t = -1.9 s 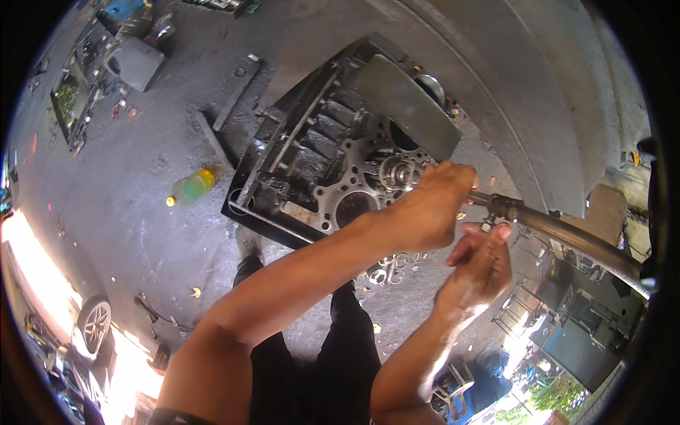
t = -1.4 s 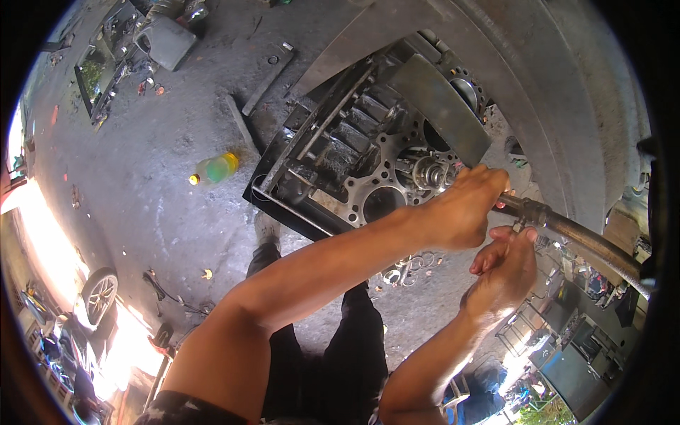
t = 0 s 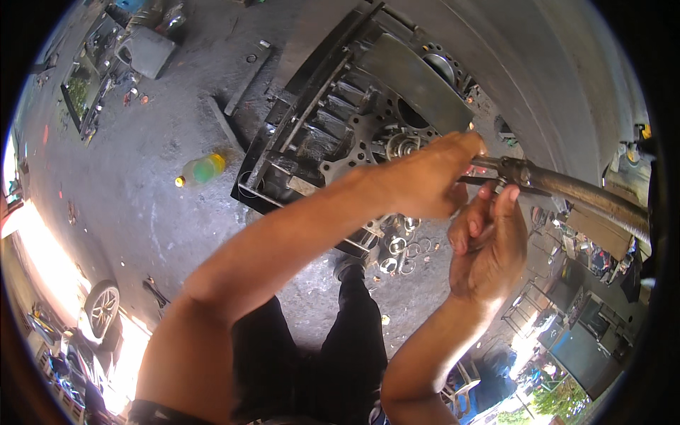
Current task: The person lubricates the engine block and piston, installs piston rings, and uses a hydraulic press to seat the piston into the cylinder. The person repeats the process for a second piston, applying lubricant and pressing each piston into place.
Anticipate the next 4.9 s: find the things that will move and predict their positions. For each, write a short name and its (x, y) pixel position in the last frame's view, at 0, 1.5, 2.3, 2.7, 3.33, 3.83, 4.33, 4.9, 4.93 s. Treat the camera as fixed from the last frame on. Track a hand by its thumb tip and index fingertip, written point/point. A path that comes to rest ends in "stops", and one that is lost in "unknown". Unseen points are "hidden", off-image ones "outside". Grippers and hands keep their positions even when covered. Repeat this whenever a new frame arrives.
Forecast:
left hand: (465, 189)/(481, 162) (178, 244)/(176, 242) (182, 243)/(182, 243) (194, 238)/(194, 236) (197, 230)/(197, 230) (214, 225)/(213, 223) (219, 223)/(218, 219) stops
right hand: (526, 185)/(484, 187) (414, 152)/(435, 145) (410, 145)/(443, 153) (410, 171)/(453, 166) (408, 148)/(440, 150) (408, 151)/(436, 151) (408, 155)/(434, 152) stops

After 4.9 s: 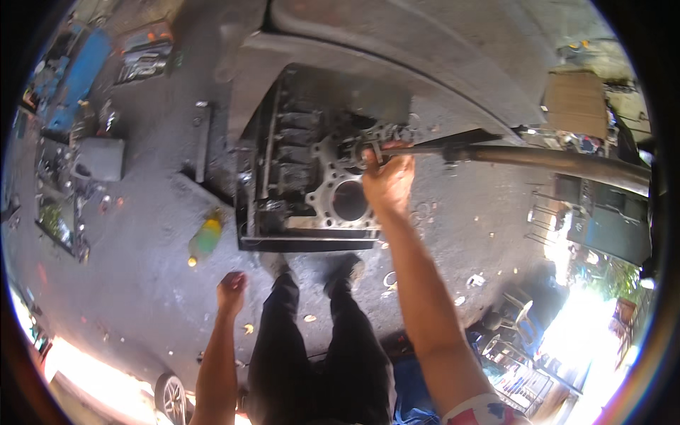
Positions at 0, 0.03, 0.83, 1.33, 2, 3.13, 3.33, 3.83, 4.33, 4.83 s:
plastic bottle of yellow liquid: (205, 239) (205, 239) (205, 239) (205, 239) (206, 240) (383, 293) (383, 293) (373, 296) (371, 297) (353, 289)
metal honing tool on a shaft: (374, 153) (374, 154) (366, 165) (374, 154) stops
left hand: (244, 276)/(243, 275) (244, 275)/(241, 273) (344, 193)/(329, 167) (345, 187)/(331, 166) (203, 256)/(195, 254) (328, 218)/(323, 222) (310, 232)/(305, 235) (294, 241)/(289, 242) (293, 247)/(287, 248) (301, 252)/(294, 248)
right hand: (370, 155)/(389, 144) (368, 158)/(390, 147) (343, 188)/(385, 166) (371, 158)/(390, 142) (342, 269)/(350, 252) (389, 318)/(387, 279) (386, 320)/(387, 280) (376, 323)/(378, 284) (375, 326)/(379, 285) (351, 325)/(363, 281)

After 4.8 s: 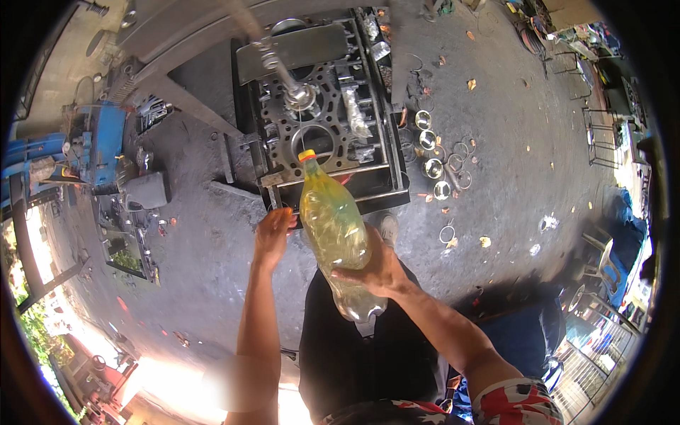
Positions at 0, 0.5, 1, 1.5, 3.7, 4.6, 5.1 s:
plastic bottle of yellow liquid: (338, 236) (232, 247) (244, 226) stops
left hand: (287, 210)/(288, 210) (222, 263)/(209, 254) (241, 235)/(233, 236) (159, 216)/(153, 213) unknown
right hand: (333, 275)/(350, 227) (279, 275)/(276, 240) (445, 264)/(455, 248) unknown

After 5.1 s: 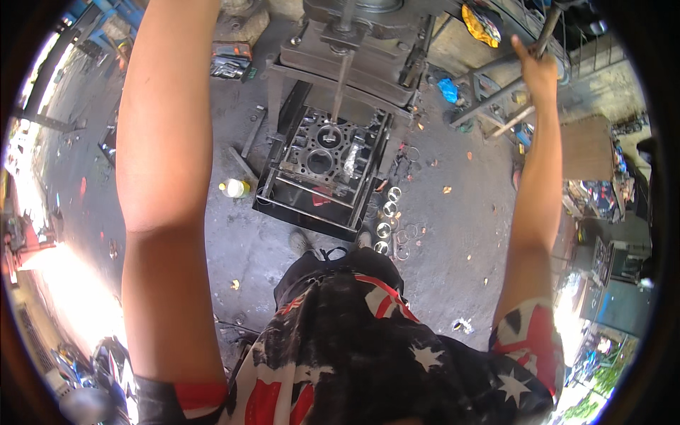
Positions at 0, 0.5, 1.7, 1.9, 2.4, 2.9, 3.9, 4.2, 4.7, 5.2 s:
spoked machine feed handle: (548, 30) (566, 49) (567, 9) (549, 10) (545, 11) (600, 56) (581, 35) (583, 47) (557, 12) (598, 40)
right hand: (517, 38)/(528, 56) (524, 63)/(526, 74) outside (513, 23)/(521, 40) (511, 15)/(523, 35) unknown

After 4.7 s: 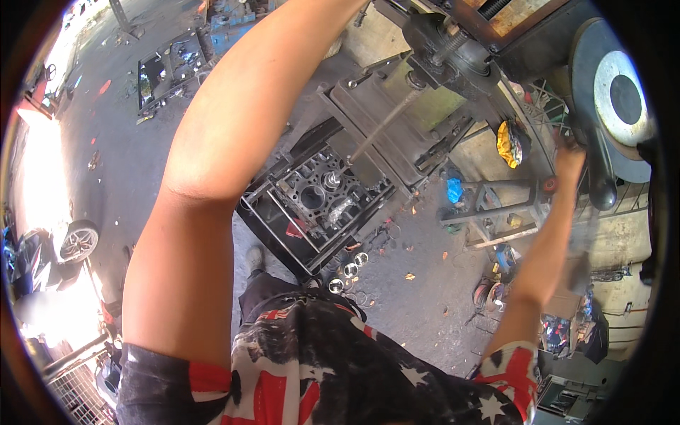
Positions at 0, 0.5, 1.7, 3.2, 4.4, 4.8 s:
metal honing tool on a shaft: (334, 178) (334, 178) (334, 178) (334, 178) (347, 180) (349, 183)
spoked machine feed handle: (582, 154) (606, 186) (572, 134) (587, 138) hidden hidden
right hand: (558, 127)/(562, 125) (627, 250)/(637, 249) unknown

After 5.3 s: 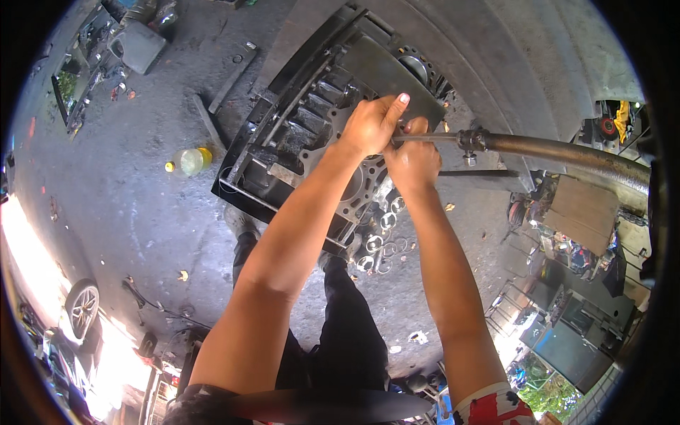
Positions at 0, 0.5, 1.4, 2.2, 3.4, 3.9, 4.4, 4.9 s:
metal honing tool on a shaft: (395, 140) (391, 138) (379, 138) (382, 137) stops
dark sandpaper sheet: (393, 81) (393, 81) (393, 81) (390, 80) (375, 126) (400, 150) (394, 150) (394, 151)
left hand: (404, 97)/(397, 117) (405, 99)/(403, 115) (355, 92)/(355, 97) (346, 67)/(326, 61) (334, 138)/(328, 132) (384, 130)/(353, 126) (382, 119)/(361, 131) (358, 135)/(356, 144)
right hand: (382, 141)/(408, 131) (384, 149)/(411, 121) (378, 139)/(403, 142) (379, 145)/(398, 134) (422, 165)/(426, 154) (419, 136)/(410, 132) (423, 133)/(408, 134) (428, 143)/(407, 141)

